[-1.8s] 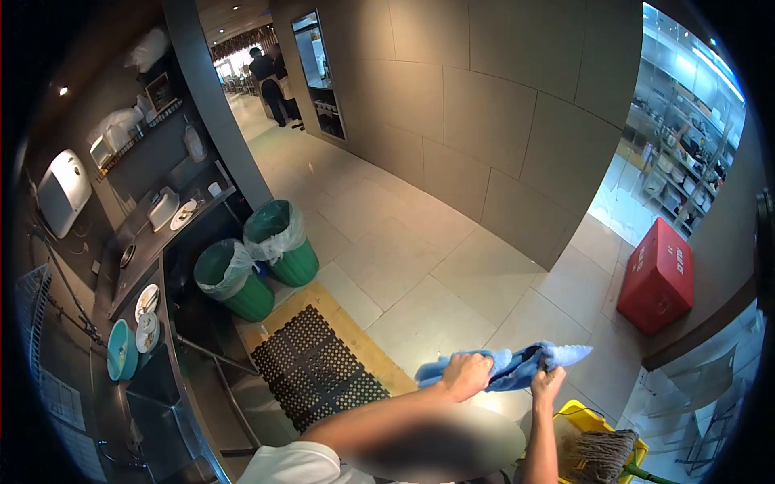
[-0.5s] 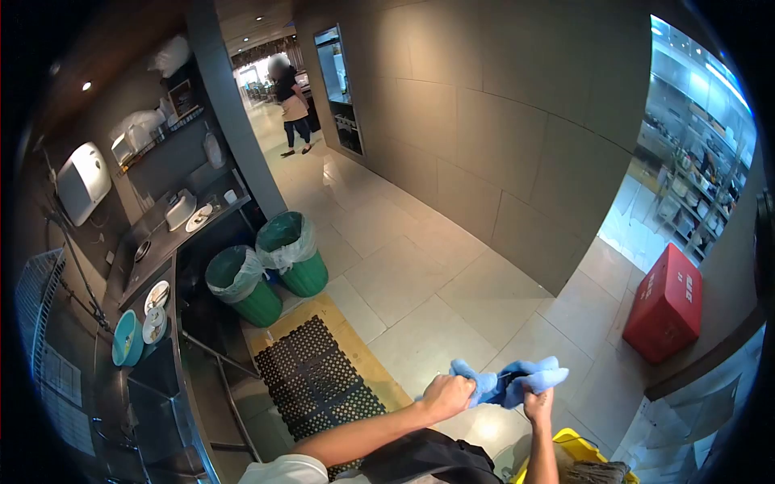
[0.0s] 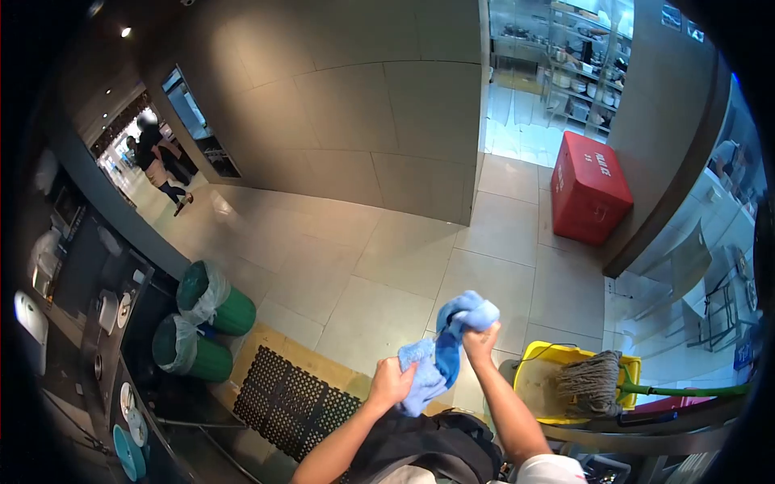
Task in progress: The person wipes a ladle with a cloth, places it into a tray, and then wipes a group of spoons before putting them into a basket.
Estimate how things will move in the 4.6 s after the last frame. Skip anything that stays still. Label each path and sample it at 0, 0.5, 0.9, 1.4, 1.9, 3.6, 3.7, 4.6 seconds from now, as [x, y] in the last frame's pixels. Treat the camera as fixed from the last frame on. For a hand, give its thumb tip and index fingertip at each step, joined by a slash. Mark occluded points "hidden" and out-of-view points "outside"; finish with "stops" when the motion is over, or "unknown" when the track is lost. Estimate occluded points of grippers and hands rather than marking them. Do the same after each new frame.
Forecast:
blue cloth: [443, 348] [413, 348] [380, 334] [403, 338] [396, 336] [309, 369] [305, 346] outside
steel ladle: [427, 325] [442, 312] [431, 292] [441, 294] [447, 296] hidden hidden outside
left hand: [417, 362]/[414, 364] [406, 346]/[406, 355] [387, 328]/[387, 336] [404, 344]/[412, 355] [395, 348]/[399, 349] [302, 328]/[324, 327] [308, 326]/[330, 323] outside
right hand: [469, 316]/[465, 314] [446, 307]/[442, 303] [403, 303]/[402, 303] [421, 281]/[422, 274] [435, 284]/[430, 283] [457, 450]/[449, 444] [462, 467]/[453, 458] outside

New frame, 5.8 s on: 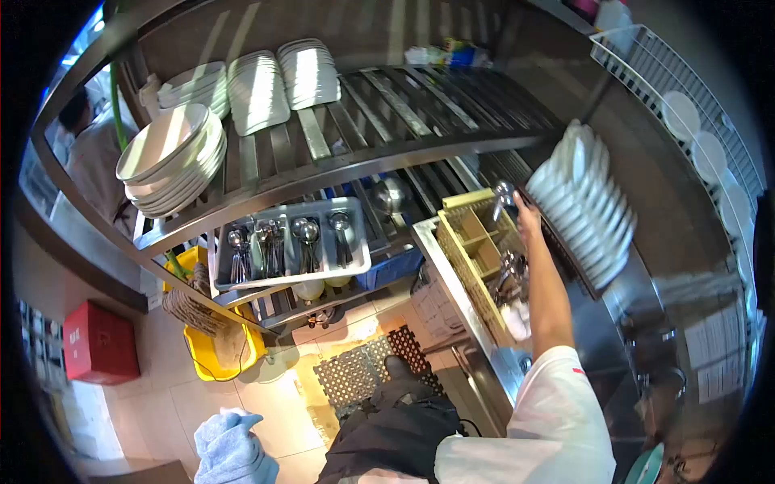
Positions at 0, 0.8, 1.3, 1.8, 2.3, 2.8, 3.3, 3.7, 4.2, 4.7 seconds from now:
blue cloth: [232, 450] [256, 454] [245, 457] outside outside outside outside outside outside outside
bunch of steel ladles: [504, 198] hidden hidden [212, 439] [192, 460] outside hidden hidden hidden outside
left hand: [240, 422]/[230, 412] [247, 427]/[233, 414] [229, 423]/[228, 421] [248, 464]/[229, 452] outside outside outside unknown
right hand: [516, 191]/[530, 198] [484, 167]/[482, 172] [427, 166]/[420, 157] [199, 462]/[191, 438] [174, 473]/[160, 452] [251, 462]/[223, 458] [251, 463]/[237, 483] [186, 462]/[206, 469] [204, 440]/[217, 458] outside

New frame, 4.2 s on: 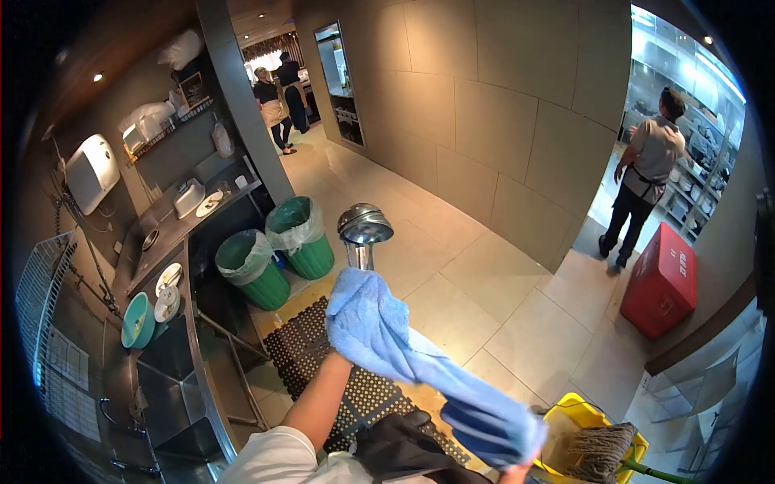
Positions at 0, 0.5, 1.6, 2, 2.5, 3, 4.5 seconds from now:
blue cloth: [418, 361] [487, 386] [422, 343] [463, 377] [496, 391] [505, 398] [485, 387]
bunch of steel ladles: [363, 232] [479, 297] [457, 343] [489, 344] [534, 397] [544, 374] [525, 372]
left hand: [379, 311]/[378, 290] [470, 365]/[471, 349] [405, 342]/[404, 347] [469, 389]/[465, 386] [493, 398]/[492, 396] [506, 400]/[504, 400] [482, 393]/[478, 392]
right hand: [546, 421]/[529, 410] [535, 398]/[535, 387] [462, 322]/[462, 312] [507, 333]/[507, 328] [544, 371]/[546, 361] [570, 364]/[572, 357] [517, 385]/[523, 365]

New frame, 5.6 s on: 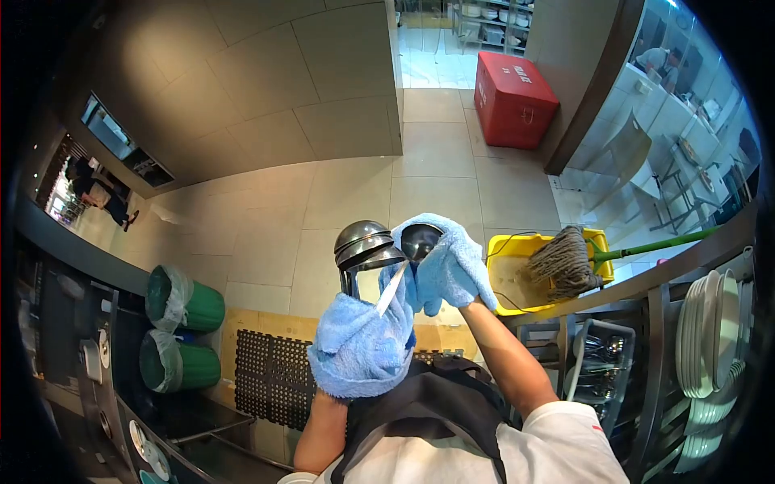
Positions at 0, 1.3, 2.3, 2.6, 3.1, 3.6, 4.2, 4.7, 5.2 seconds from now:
blue cloth: [394, 309] [472, 351] [565, 445] [563, 431] [526, 432] [550, 444] [558, 431] [570, 423] [592, 420]
bunch of steel ladles: [363, 250] [519, 324] [594, 428] [602, 427] [559, 417] [583, 423] [595, 414] [608, 406] [630, 436]
steel ladle: [414, 248] [533, 342] [578, 408] [587, 423] [553, 448] [591, 449] stops
left hand: [362, 328]/[364, 315] [463, 364]/[466, 353] [552, 445]/[560, 439] [562, 449]/[565, 447] [524, 428]/[523, 419] [550, 439]/[549, 437] [561, 409]/[562, 412] [568, 430]/[594, 418] [607, 438]/[607, 432]
right hand: [434, 247]/[434, 231] [530, 347]/[531, 345] [593, 429]/[589, 429] [590, 423]/[586, 422] [544, 455]/[537, 456] [565, 459]/[564, 461] [592, 441]/[599, 440] [608, 442]/[618, 440] [612, 429]/[623, 423]

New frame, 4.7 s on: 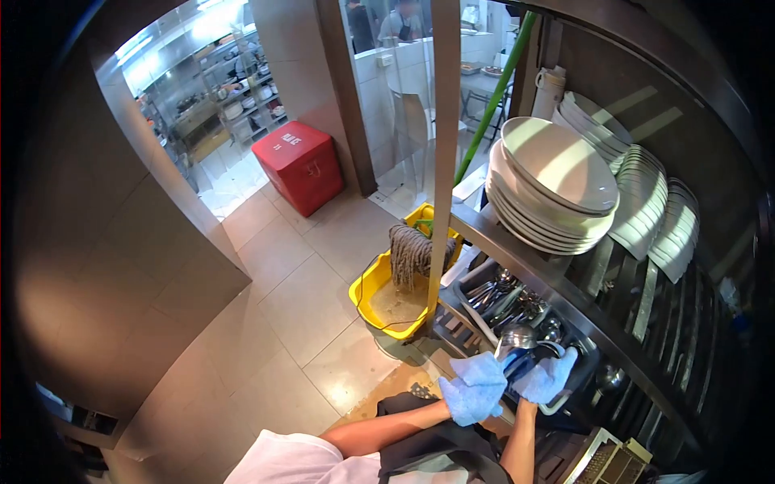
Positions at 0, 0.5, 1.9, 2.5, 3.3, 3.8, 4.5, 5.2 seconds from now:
blue cloth: [496, 382] [509, 365] [501, 390] [496, 410] [488, 384] [507, 374] [521, 365] [513, 373]
bunch of steel ladles: [516, 340] [559, 345] [537, 357] [516, 384] [522, 352] [517, 330] [519, 316] [547, 385]
steel ladle: hidden hidden [550, 375] [552, 387] [580, 355] stops
left hand: [498, 389]/[511, 361] [530, 370]/[526, 365] [510, 407]/[507, 392] [493, 414]/[490, 405] [484, 390]/[482, 382] [502, 375]/[495, 366] [519, 373]/[513, 369] [516, 379]/[515, 373]
right hand: [560, 356]/[568, 345] [554, 342]/[559, 329] [531, 377]/[525, 384] [534, 402]/[532, 404] [530, 364]/[534, 354] [540, 357]/[542, 361] [566, 352]/[574, 344] [561, 370]/[563, 357]

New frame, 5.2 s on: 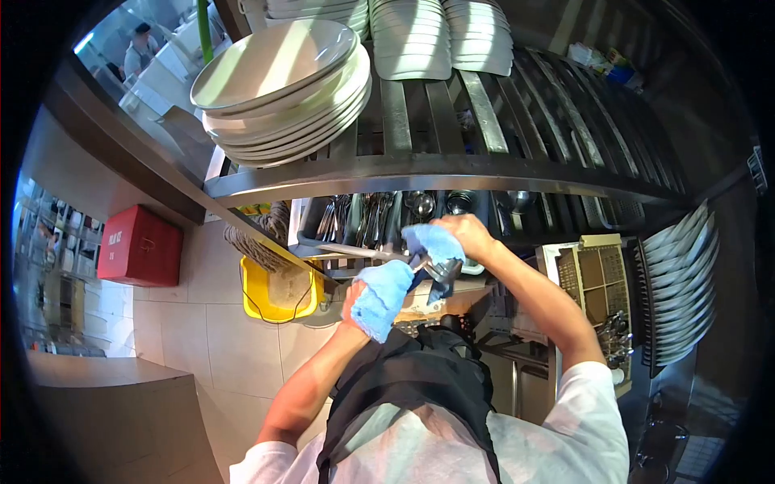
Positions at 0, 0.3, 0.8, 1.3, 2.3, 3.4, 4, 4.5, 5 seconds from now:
blue cloth: [397, 281] [411, 284] [401, 287] [406, 297] [424, 292] [406, 291] [411, 281] stops
bunch of steel ladles: [438, 266] [436, 250] [446, 290] [420, 244] [413, 256] [452, 250] [410, 236] [406, 240] [396, 238]
steel ladle: hidden hidden hidden [448, 234] [468, 204] stops
steel ladle: hidden hidden hidden hidden hidden hidden [451, 232] [442, 227] [431, 224]
left hand: [401, 286]/[397, 281] [420, 313]/[414, 304] [403, 299]/[405, 290] [422, 305]/[410, 294] [418, 309]/[404, 297] [423, 286]/[421, 280] [426, 299]/[407, 282] [426, 300]/[417, 293] [425, 302]/[415, 296]
right hand: [445, 238]/[437, 225] [439, 234]/[441, 223] [441, 252]/[438, 250] [447, 243]/[437, 238] [449, 265]/[446, 268] [443, 260]/[436, 247] [463, 223]/[461, 225] [445, 223]/[440, 227] [436, 243]/[428, 240]

